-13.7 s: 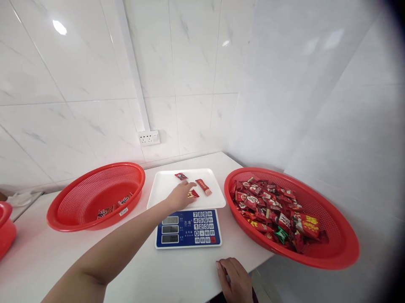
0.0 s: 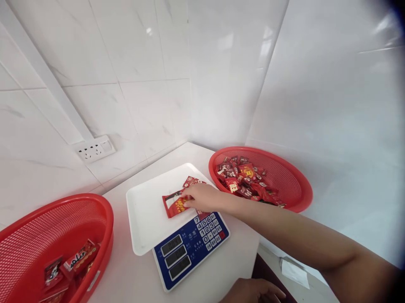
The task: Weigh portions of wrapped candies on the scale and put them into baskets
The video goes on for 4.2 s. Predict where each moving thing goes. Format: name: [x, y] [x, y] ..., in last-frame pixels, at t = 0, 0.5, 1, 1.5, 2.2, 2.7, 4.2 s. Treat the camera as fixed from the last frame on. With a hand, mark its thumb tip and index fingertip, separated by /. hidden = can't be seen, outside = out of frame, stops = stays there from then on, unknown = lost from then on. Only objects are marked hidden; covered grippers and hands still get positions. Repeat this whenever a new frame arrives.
dark red candy with white label: hidden hidden hidden hidden [214, 175] [196, 193] [201, 193]
small dark red candy: hidden hidden hidden hidden [204, 169] [187, 186] [189, 184]
right hand: [185, 204]/[182, 200] [202, 184]/[195, 175] [249, 182]/[252, 180] [255, 166]/[243, 165] [210, 164]/[208, 165] [198, 184]/[194, 183] [243, 182]/[238, 178]

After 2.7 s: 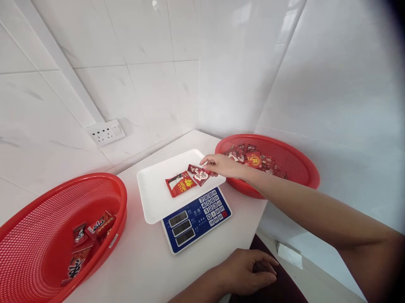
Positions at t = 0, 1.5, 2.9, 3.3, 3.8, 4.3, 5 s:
right hand: [204, 167]/[200, 167] [249, 168]/[244, 164] [230, 164]/[223, 158] [273, 170]/[263, 163] [274, 147]/[270, 141] [271, 179]/[266, 174] [267, 159]/[268, 162]

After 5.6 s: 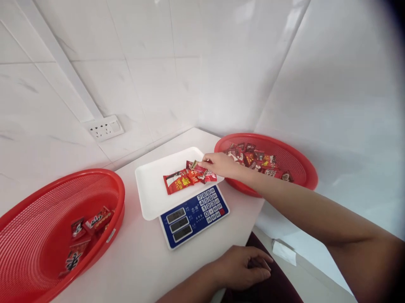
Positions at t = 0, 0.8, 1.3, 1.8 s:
pinkish-red candy with gold ends: [200, 167] [195, 174] stops
left hand: [271, 276]/[276, 262] [272, 278]/[277, 262] [271, 278]/[277, 263] [231, 212]/[235, 208]
right hand: [201, 162]/[205, 165] [274, 159]/[277, 163] [277, 182]/[272, 175] [233, 223]/[224, 227]

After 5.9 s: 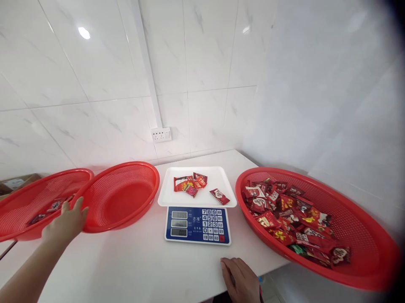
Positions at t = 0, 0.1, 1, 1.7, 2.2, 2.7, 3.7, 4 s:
large red packet with yellow lettering: [184, 183] [184, 183] [158, 174] [147, 195] [147, 195] [147, 195] [147, 195] hidden
small dark red candy: [201, 177] [201, 177] [201, 177] [201, 177] [201, 177] [204, 178] [165, 166] hidden
pinkish-red candy with gold ends: [191, 190] [191, 190] [191, 190] [190, 192] [156, 202] [115, 213] hidden hidden

